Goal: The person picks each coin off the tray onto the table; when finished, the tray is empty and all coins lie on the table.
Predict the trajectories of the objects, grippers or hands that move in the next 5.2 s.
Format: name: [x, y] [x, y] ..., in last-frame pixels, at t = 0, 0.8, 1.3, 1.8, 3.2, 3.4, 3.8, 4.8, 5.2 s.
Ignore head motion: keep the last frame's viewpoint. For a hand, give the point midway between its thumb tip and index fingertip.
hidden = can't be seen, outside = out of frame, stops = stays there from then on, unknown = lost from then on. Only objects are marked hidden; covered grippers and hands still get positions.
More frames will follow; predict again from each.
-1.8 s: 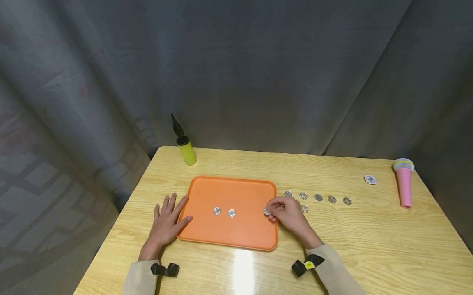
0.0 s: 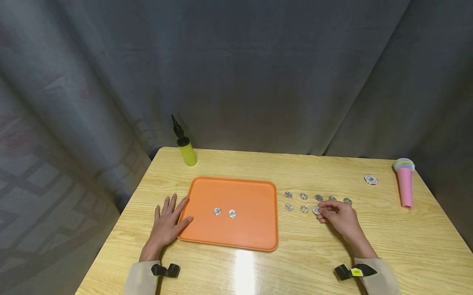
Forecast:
right hand: [324, 209] [328, 211] [329, 211] [324, 203] [265, 205] [259, 207] [244, 210] [230, 215] [230, 215]

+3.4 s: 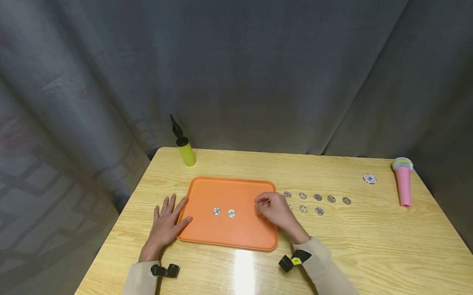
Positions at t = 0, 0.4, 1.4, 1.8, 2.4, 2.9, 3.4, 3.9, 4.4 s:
silver coin: [231, 214] [231, 214] [232, 213] [231, 214] [233, 214] [235, 214] [238, 213] [241, 213] [256, 210]
right hand: [258, 206] [243, 210] [229, 215] [230, 215] [231, 217] [232, 218] [235, 217] [243, 214] [259, 210]

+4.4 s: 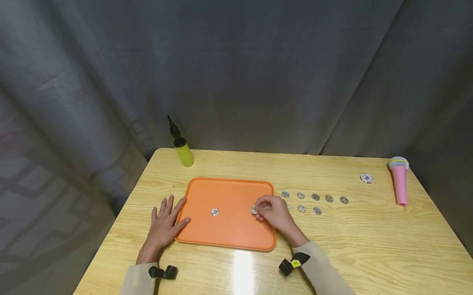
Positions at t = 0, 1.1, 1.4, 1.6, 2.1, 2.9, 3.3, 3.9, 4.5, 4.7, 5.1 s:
silver coin: [254, 211] [292, 208] [303, 207] [311, 209] [329, 211] [333, 212] stops
right hand: [257, 210] [297, 207] [310, 207] [318, 208] [337, 210] [342, 213] [342, 211] [323, 196] [291, 196] [282, 197] [264, 200]

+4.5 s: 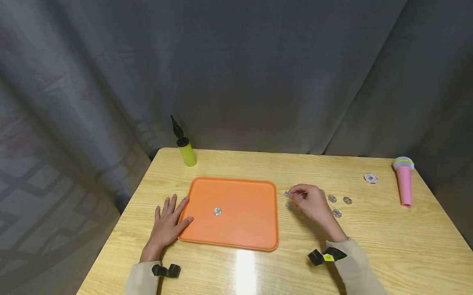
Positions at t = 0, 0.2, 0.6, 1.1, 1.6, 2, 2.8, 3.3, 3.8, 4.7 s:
right hand: [294, 196] [284, 197] [266, 199] [245, 204] [231, 212] [225, 213] [217, 212] [214, 213] [214, 215] [220, 211]

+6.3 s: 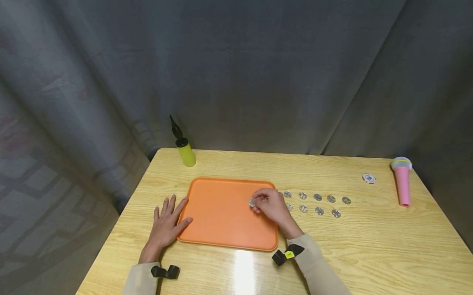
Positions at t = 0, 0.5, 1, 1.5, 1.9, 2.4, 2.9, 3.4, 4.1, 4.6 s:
silver coin: [252, 202] [267, 201] [282, 200] [297, 201] [307, 201] [324, 204] [341, 207] [351, 213] stops
right hand: [254, 202] [270, 199] [287, 198] [303, 200] [314, 200] [332, 201] [350, 205] [359, 212] stops

